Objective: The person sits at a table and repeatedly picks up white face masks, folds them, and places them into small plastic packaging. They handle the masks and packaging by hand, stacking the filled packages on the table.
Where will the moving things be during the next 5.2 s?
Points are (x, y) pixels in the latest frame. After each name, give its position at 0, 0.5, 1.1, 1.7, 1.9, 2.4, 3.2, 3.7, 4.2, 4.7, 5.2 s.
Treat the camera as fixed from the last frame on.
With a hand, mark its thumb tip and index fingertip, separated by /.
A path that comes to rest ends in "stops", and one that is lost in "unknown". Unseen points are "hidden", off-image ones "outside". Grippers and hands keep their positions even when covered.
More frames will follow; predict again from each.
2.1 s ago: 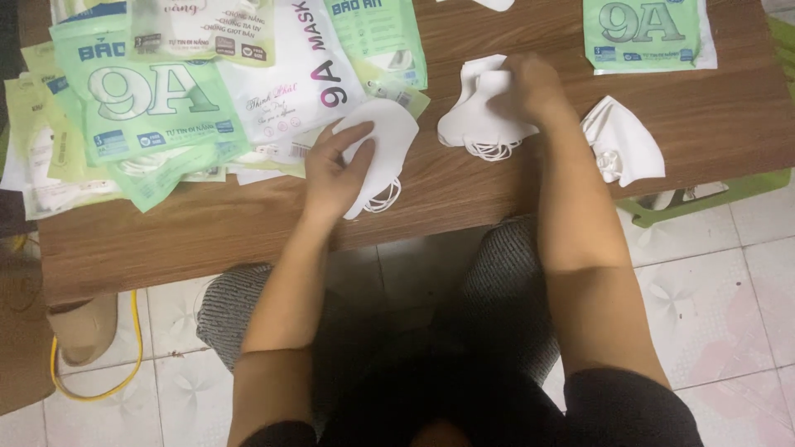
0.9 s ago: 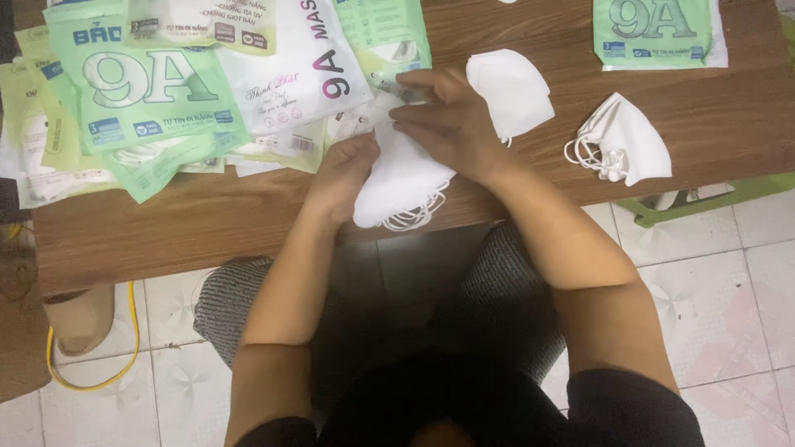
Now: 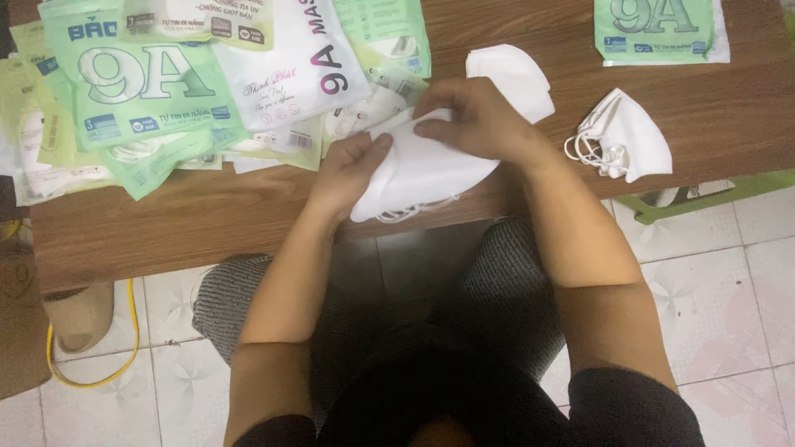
stack of white face masks: (395, 180) (397, 156) (390, 145) (360, 130) (364, 131) (371, 133) (396, 168) (382, 140) (388, 143) (383, 141) (390, 143)
white face mask: (429, 161) (400, 150) hidden hidden hidden hidden hidden hidden hidden hidden hidden
white face mask: (512, 77) (512, 77) (512, 77) (481, 97) (482, 97) (485, 100) (460, 158) hidden hidden hidden hidden
white face mask: hidden hidden hidden hidden hidden hidden (511, 88) (487, 100) (486, 95) (491, 57) (407, 139)
left hand: (387, 138)/(384, 160) (375, 131)/(388, 133) (365, 130)/(376, 118) (333, 118)/(338, 107) (335, 120)/(343, 105) (346, 122)/(351, 107) (396, 136)/(395, 127) (355, 118)/(357, 113) (358, 117)/(368, 125) (353, 117)/(365, 117) (358, 116)/(368, 116)
right hand: (418, 132)/(417, 117) (407, 136)/(397, 87) (454, 75)/(445, 52) (486, 98)/(513, 56) (488, 98)/(520, 51) (487, 100)/(508, 83) (399, 164)/(398, 126) (507, 66)/(498, 59) (497, 99)/(515, 60) (516, 37)/(515, 19) (419, 104)/(412, 90)

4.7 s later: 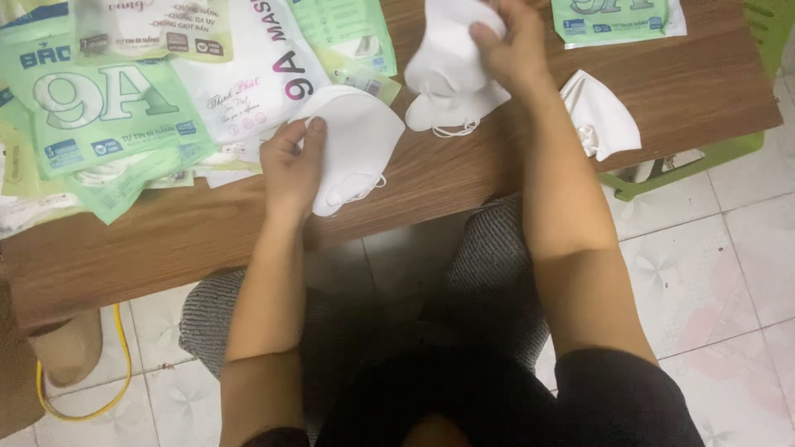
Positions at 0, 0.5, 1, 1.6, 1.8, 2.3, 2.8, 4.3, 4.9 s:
stack of white face masks: (352, 143) (358, 144) (347, 140) (345, 140) (346, 141) (334, 137) (361, 151) (355, 148) (362, 152)
white face mask: (451, 50) (371, 139) hidden hidden hidden hidden hidden hidden hidden
white face mask: (457, 108) (457, 108) (457, 108) (444, 94) (444, 96) (428, 84) (323, 168) hidden hidden
white face mask: hidden hidden hidden hidden hidden hidden (465, 66) (447, 70) (376, 142)
left hand: (318, 121)/(331, 121) (323, 120)/(333, 120) (315, 120)/(329, 124) (308, 117)/(322, 122) (307, 116)/(320, 120) (297, 114)/(310, 128) (327, 122)/(337, 139) (324, 132)/(333, 121) (334, 119)/(342, 119)
right hand: (475, 27)/(472, 10) (383, 103)/(375, 89) (395, 83)/(399, 81) (454, 91)/(473, 50) (463, 84)/(471, 62) (464, 27)/(476, 20) (376, 101)/(381, 96) (477, 57)/(479, 52) (400, 118)/(388, 82)

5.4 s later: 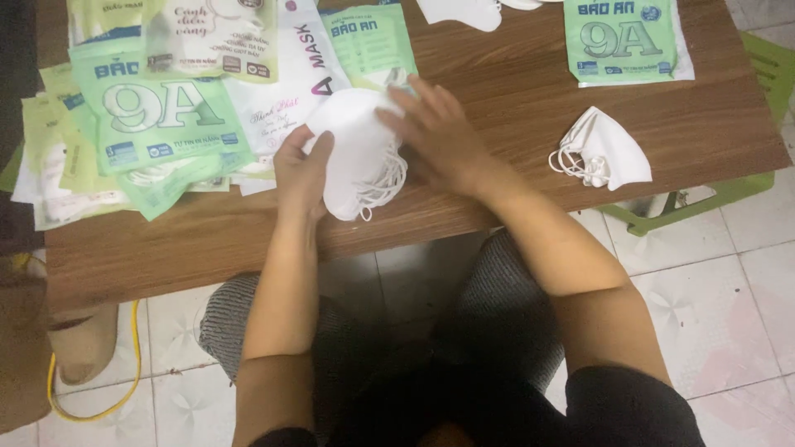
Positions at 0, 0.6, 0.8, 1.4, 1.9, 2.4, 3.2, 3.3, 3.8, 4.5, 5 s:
stack of white face masks: (358, 149) (420, 144) (429, 144) (441, 154) (384, 147) (358, 136) (332, 130) (327, 129) (311, 127) (458, 47) (578, 25)
green Bao An 9A mask package: (620, 37) (620, 37) (620, 37) (620, 37) (620, 37) (620, 37) (624, 23) (631, 22) (458, 65) (440, 101) (452, 82)
left hand: (331, 135)/(330, 129) (386, 135)/(397, 130) (397, 137)/(403, 135) (415, 140)/(408, 152) (390, 135)/(353, 146) (349, 125)/(329, 115) (323, 118)/(307, 116) (316, 115)/(301, 116) (299, 119)/(289, 110) (422, 100)/(390, 69) (473, 129)/(478, 122)
right hand: (417, 163)/(380, 109) (449, 170)/(451, 147) (437, 173)/(438, 147) (449, 181)/(446, 152) (419, 154)/(422, 118) (424, 124)/(422, 106) (594, 75)/(596, 74) (619, 53)/(615, 54) outside (476, 65)/(481, 60) (579, 42)/(598, 24)

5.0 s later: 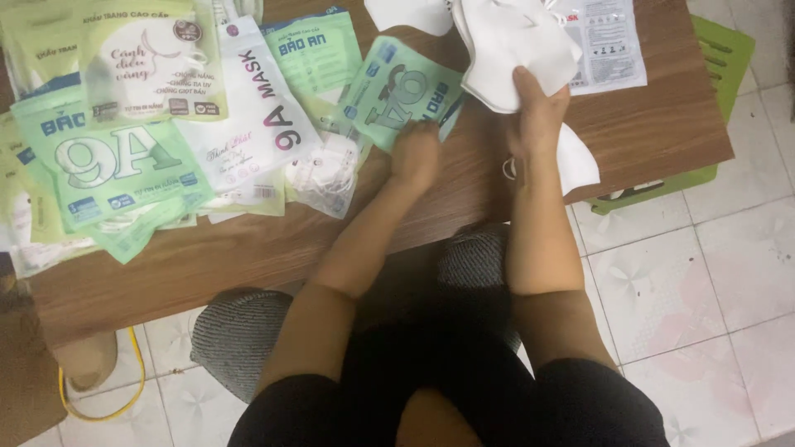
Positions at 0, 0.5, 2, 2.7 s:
stack of white face masks: (515, 50) (417, 174) (440, 93) (426, 118)
green Bao An 9A mask package: (404, 97) (403, 86) (358, 67) (377, 82)
left hand: (429, 140)/(434, 133) (374, 109)/(375, 110) (369, 112)/(365, 100) (405, 126)/(406, 110)
right hand: (516, 69)/(536, 46) (437, 169)/(423, 157) (468, 92)/(477, 70) (430, 110)/(430, 105)

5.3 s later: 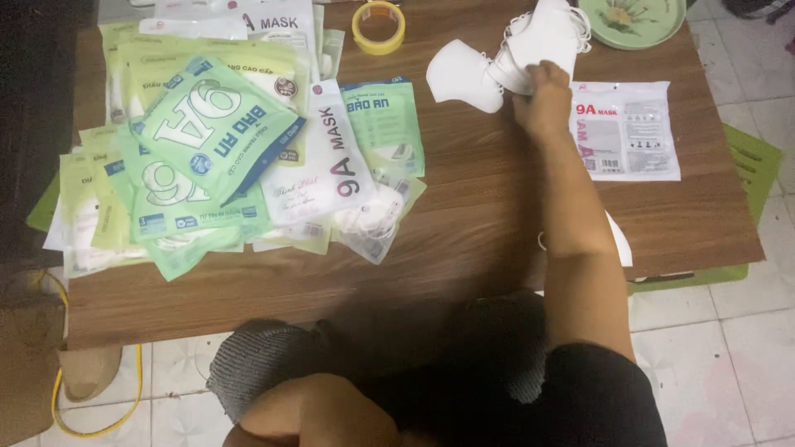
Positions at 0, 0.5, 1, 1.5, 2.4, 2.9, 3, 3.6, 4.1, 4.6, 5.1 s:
stack of white face masks: (542, 43) (546, 26) (520, 87) (491, 191) (477, 190) (471, 197) (471, 196) (472, 195) (467, 214) stops
white face mask: hidden hidden hidden hidden hidden hidden hidden (474, 185) (445, 196) (379, 218) (368, 214)
white face mask: (463, 76) (463, 76) (463, 76) (463, 76) (463, 76) (463, 76) (463, 76) (463, 76) (463, 76) (463, 76) (446, 78)
right hand: (514, 99)/(530, 65) (530, 86)/(524, 37) (509, 137)/(497, 102) (522, 171)/(510, 141) (475, 173)/(499, 140) (499, 161)/(498, 147) (493, 158)/(510, 143) (496, 160)/(497, 140) (466, 168)/(466, 161) (456, 130)/(456, 127) (467, 105)/(461, 96)

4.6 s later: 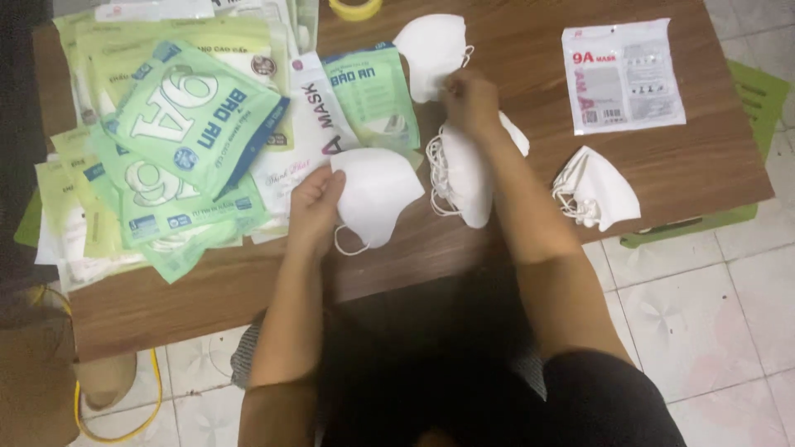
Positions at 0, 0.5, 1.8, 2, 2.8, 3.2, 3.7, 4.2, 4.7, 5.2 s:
white face mask: (375, 192) (363, 190) (364, 183) (363, 181) (389, 190) (392, 206) (369, 191) (368, 193) (359, 183) (379, 219)
white face mask: (431, 53) (431, 35) (456, 138) (441, 154) (442, 135) (442, 135) (449, 153) (450, 151) (439, 163) (391, 211)
left hand: (341, 174)/(350, 173) (328, 172)/(338, 169) (336, 172)/(344, 171) (333, 170)/(342, 167) (363, 186)/(372, 182) (367, 190)/(381, 190) (338, 176)/(347, 177) (340, 177)/(347, 173) (339, 175)/(352, 189) (366, 185)/(380, 184)
right hand: (446, 91)/(446, 88) (454, 63)/(447, 55) (480, 111)/(483, 98) (471, 121)/(469, 102) (408, 170)/(406, 167) (403, 177)/(400, 170) (455, 134)/(475, 110) (456, 144)/(478, 92) (436, 147)/(445, 109) (387, 175)/(387, 161)

